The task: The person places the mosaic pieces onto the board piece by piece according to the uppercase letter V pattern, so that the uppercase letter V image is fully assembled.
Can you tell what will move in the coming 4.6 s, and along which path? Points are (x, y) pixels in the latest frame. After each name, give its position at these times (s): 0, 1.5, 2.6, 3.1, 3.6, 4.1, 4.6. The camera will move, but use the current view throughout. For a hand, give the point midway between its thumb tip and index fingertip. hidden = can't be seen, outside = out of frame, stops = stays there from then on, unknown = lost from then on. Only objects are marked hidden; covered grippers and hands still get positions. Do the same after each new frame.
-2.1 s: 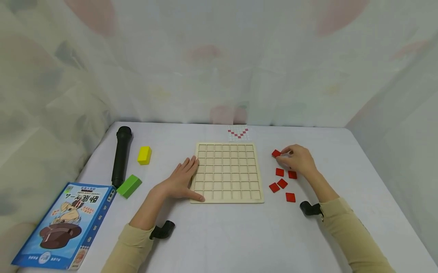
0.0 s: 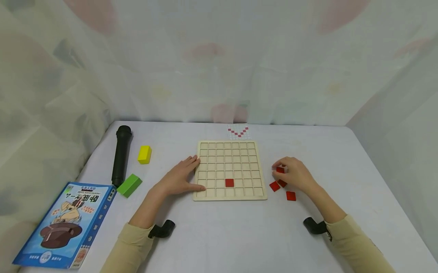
red square mosaic tile: (280, 171) (241, 172) (221, 174) stops
right hand: (269, 172) (239, 174) (217, 176) (225, 172) (264, 174) (281, 183) (276, 178)

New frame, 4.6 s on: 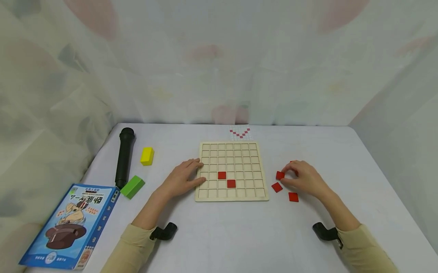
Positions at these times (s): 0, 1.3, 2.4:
red square mosaic tile: (280, 176) (221, 167) (213, 168)
right hand: (278, 178) (217, 169) (221, 166)

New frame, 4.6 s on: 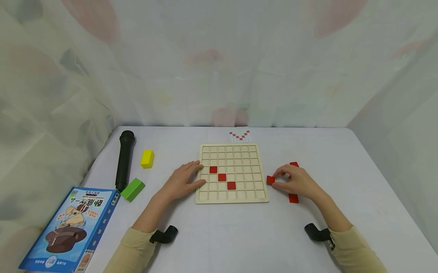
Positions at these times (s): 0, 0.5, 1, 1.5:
red square mosaic tile: (271, 180) (255, 176) (235, 172) (216, 167)
right hand: (269, 183) (253, 178) (232, 174) (213, 170)

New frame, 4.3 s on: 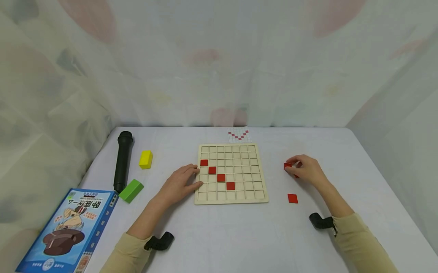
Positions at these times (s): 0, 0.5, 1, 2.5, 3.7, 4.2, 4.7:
red square mosaic tile: (287, 165) (287, 166) (283, 167) (240, 176) stops
right hand: (284, 167) (287, 169) (282, 169) (237, 178) (284, 172) (294, 174) (291, 172)

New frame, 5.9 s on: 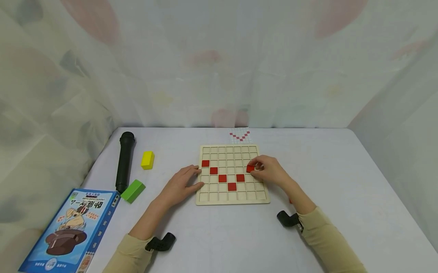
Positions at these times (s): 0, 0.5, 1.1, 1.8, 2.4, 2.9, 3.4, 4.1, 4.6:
red square mosaic tile: (294, 199) (294, 199) (294, 199) (296, 200) (291, 195) (284, 187) (269, 174) (258, 163) hidden
right hand: (246, 170) (243, 171) (259, 172) (291, 202) (288, 197) (281, 189) (266, 175) (255, 165) unknown

